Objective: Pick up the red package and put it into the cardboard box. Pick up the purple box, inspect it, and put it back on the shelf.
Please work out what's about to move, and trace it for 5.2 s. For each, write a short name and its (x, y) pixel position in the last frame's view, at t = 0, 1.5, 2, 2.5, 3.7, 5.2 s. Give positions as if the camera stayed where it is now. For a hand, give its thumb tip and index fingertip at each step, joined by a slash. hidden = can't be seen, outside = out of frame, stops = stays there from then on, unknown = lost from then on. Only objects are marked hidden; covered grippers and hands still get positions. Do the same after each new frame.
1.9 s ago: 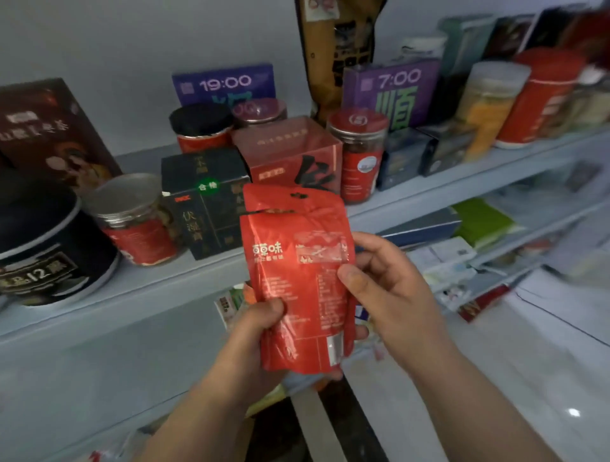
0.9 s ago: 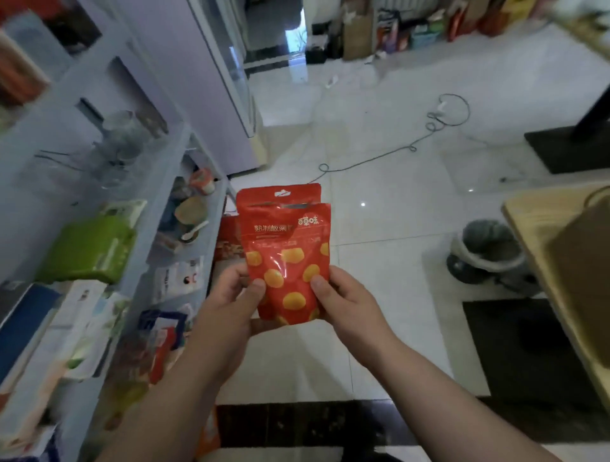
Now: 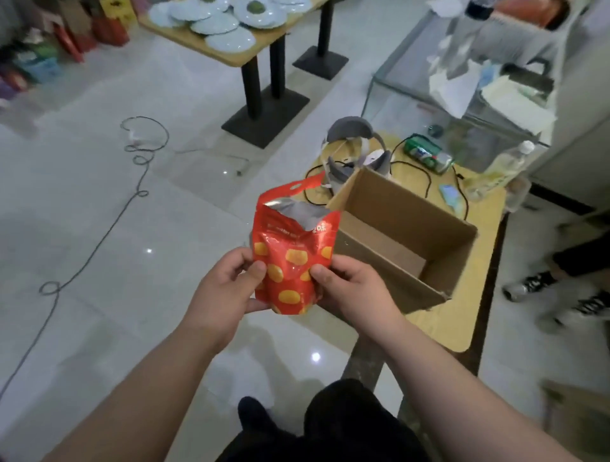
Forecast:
red snack pouch: (291, 250) (381, 202) (393, 202) (417, 212) hidden hidden
left hand: (259, 261)/(266, 267) (345, 213)/(344, 204) (347, 212)/(338, 196) (325, 277)/(285, 243) unknown
right hand: (313, 265)/(304, 263) (395, 209)/(397, 215) (393, 217)/(406, 218) (334, 280)/(316, 228) unknown

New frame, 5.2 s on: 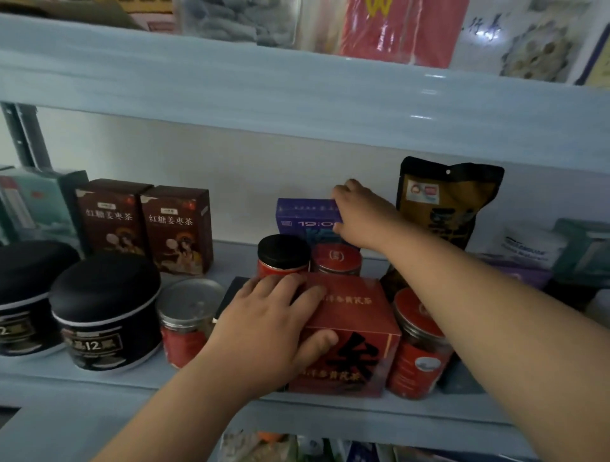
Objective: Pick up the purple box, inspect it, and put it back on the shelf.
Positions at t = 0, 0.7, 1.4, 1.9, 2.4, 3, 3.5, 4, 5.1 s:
purple 19:00 box: (310, 222) (432, 288) outside outside hidden hidden hidden hidden hidden
left hand: (331, 324)/(312, 296) (304, 335)/(251, 266) outside outside unknown
right hand: (335, 223)/(337, 205) (427, 267)/(433, 226) (376, 450)/(332, 399) outside outside outside outside outside outside

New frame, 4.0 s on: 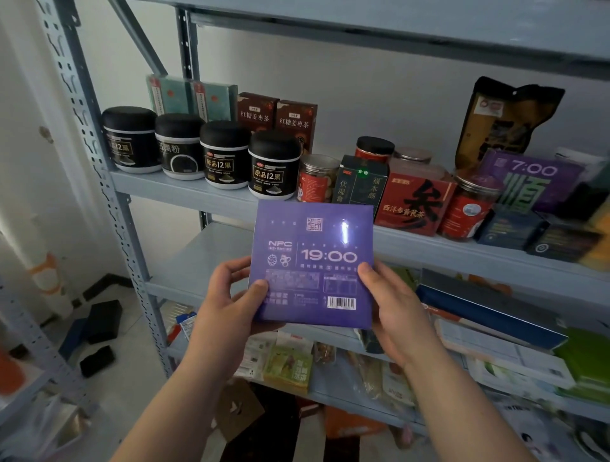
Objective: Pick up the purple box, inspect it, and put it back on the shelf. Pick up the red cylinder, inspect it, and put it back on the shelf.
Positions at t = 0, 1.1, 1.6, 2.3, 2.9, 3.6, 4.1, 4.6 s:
purple 19:00 box: (312, 264) (319, 262) (285, 278) (307, 293) (392, 181) (389, 108) (390, 137) (390, 144)
left hand: (262, 277)/(256, 264) (257, 261)/(270, 258) (270, 290)/(309, 292) (283, 291)/(287, 301) (396, 200)/(384, 157) (429, 150)/(406, 109) (392, 135)/(387, 120) (394, 157)/(389, 139)
right hand: (359, 264)/(347, 250) (359, 268)/(341, 268) (286, 299)/(310, 264) (340, 262)/(358, 226) (468, 177)/(459, 123) (443, 123)/(448, 99) (405, 129)/(410, 119) (401, 139)/(402, 133)

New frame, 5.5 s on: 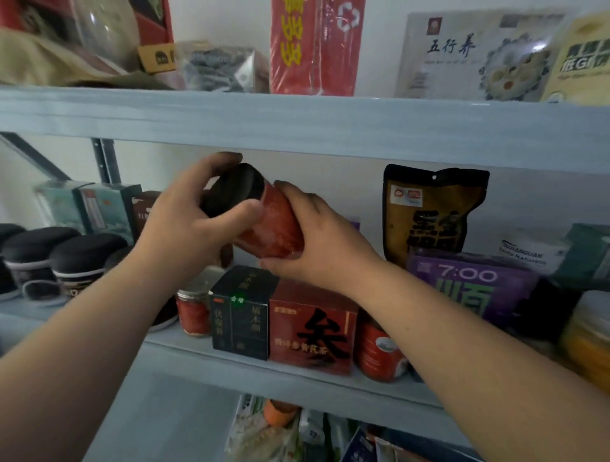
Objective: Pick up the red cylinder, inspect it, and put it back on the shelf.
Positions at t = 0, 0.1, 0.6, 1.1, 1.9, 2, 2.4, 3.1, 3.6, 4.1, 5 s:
red cylindrical canister: (267, 221) (273, 224) (279, 359) (99, 420) outside outside outside outside outside outside outside
black canister lid: (234, 191) (247, 191) (277, 257) (130, 314) outside outside outside (35, 395) outside outside outside
left hand: (256, 202)/(241, 155) (230, 173)/(221, 152) (242, 421)/(233, 344) (58, 432)/(121, 412) outside outside outside outside outside outside outside/(14, 456)
right hand: (258, 265)/(275, 178) (258, 269)/(277, 181) (289, 368)/(270, 309) outside/(159, 391) outside outside outside outside/(77, 428) outside/(42, 451) outside outside/(23, 457)

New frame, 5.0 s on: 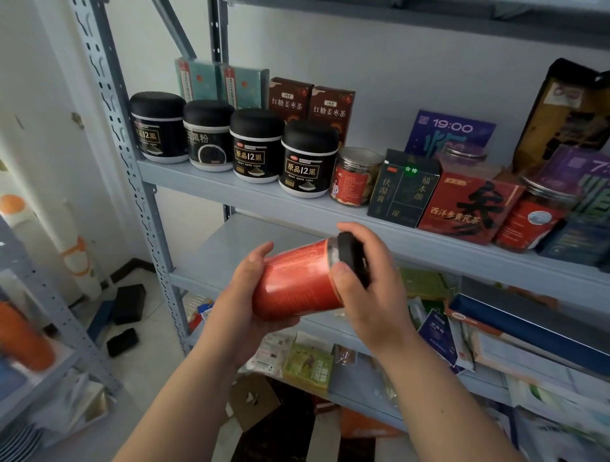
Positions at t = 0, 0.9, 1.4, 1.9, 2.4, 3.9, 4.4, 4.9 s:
red cylindrical canister: (297, 280) (301, 283) (328, 287) (341, 299) (335, 296) (476, 146) (428, 125) (406, 151)
black canister lid: (353, 267) (397, 266) (409, 284) (422, 305) (405, 297) (542, 150) (451, 101) (418, 134)
left hand: (263, 254)/(278, 246) (272, 267)/(306, 275) (288, 251)/(317, 255) (308, 255)/(331, 266) (303, 263)/(322, 263) (452, 167)/(460, 113) (428, 141)/(417, 92) (420, 116)/(420, 88)
right hand: (333, 265)/(331, 228) (432, 232)/(387, 215) (394, 284)/(383, 236) (424, 298)/(398, 257) (393, 292)/(378, 253) (513, 182)/(547, 106) (436, 127)/(427, 79) (408, 141)/(404, 135)

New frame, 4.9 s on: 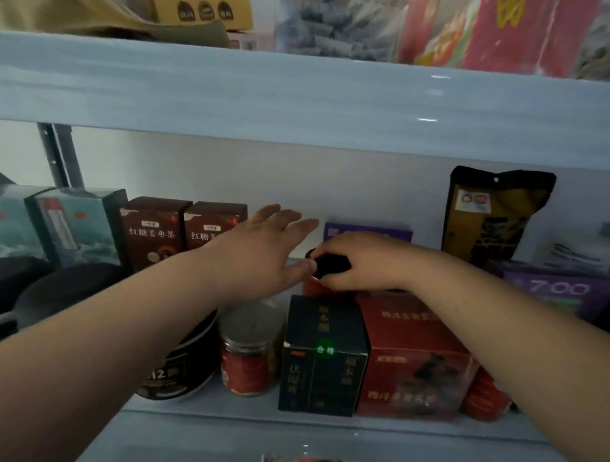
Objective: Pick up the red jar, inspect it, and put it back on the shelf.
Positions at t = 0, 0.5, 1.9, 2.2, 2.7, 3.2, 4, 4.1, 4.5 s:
red cylindrical canister: (321, 282) (335, 279) stops
black canister lid: (330, 264) (344, 269) stops
clear jar with red label: hidden (392, 280) outside outside outside outside outside outside outside
left hand: (324, 264)/(318, 214) (416, 274)/(390, 266) outside outside outside outside outside outside outside
right hand: (319, 278)/(314, 264) (416, 278)/(414, 228) outside outside outside outside outside outside outside

